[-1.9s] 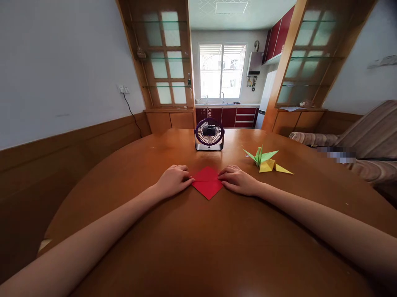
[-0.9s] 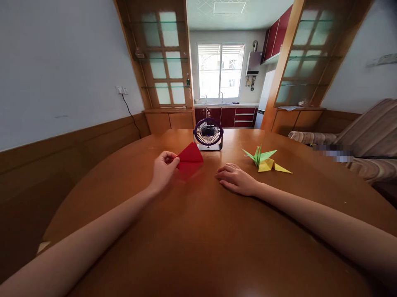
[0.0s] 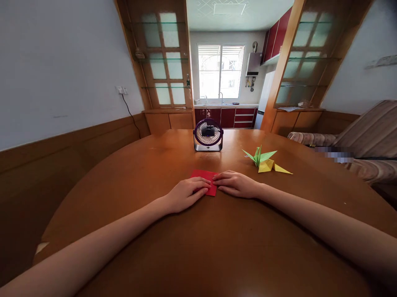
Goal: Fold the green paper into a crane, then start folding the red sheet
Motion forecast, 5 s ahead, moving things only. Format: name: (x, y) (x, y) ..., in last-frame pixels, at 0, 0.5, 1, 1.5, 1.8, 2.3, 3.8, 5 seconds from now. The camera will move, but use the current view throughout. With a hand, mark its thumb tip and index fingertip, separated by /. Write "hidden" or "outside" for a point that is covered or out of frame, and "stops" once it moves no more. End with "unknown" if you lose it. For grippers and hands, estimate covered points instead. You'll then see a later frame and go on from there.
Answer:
red origami paper: (205, 181) (206, 184) (207, 182) (208, 185) (208, 177) (207, 176) (208, 177) (213, 175)
left hand: (207, 189)/(213, 188) (197, 182)/(203, 180) (196, 190)/(200, 185) (195, 190)/(199, 183) (195, 188)/(199, 184) (193, 179)/(194, 175) (190, 185)/(198, 183) (209, 180)/(211, 179)
right hand: (220, 189)/(212, 186) (221, 189)/(214, 187) (221, 189)/(217, 188) (223, 189)/(220, 182) (224, 180)/(221, 183) (223, 179)/(226, 180) (225, 183)/(227, 190) (226, 182)/(226, 185)

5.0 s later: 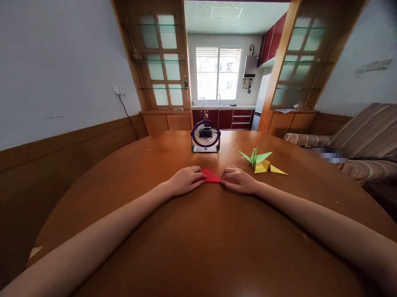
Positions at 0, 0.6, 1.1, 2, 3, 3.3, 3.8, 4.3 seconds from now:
left hand: (205, 181)/(207, 180) (204, 171)/(208, 171) (206, 173)/(208, 172) (208, 176)/(210, 174) (203, 174)/(207, 167) (205, 169)/(204, 167) (210, 176)/(208, 169) (209, 177)/(205, 167)
right hand: (222, 182)/(222, 186) (219, 169)/(225, 163) (219, 168)/(220, 174) (219, 171)/(224, 176) (220, 173)/(215, 170) (221, 173)/(216, 172) (217, 177)/(219, 173) (216, 188)/(210, 187)

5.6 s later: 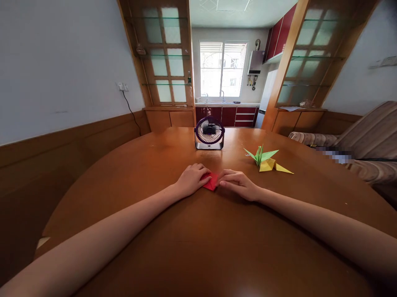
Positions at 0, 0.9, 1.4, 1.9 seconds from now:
left hand: (211, 178)/(211, 174) (210, 188)/(212, 174) (205, 187)/(209, 167) (209, 183)/(207, 170)
right hand: (222, 183)/(217, 190) (218, 196)/(213, 196) (221, 179)/(222, 184) (222, 179)/(221, 181)

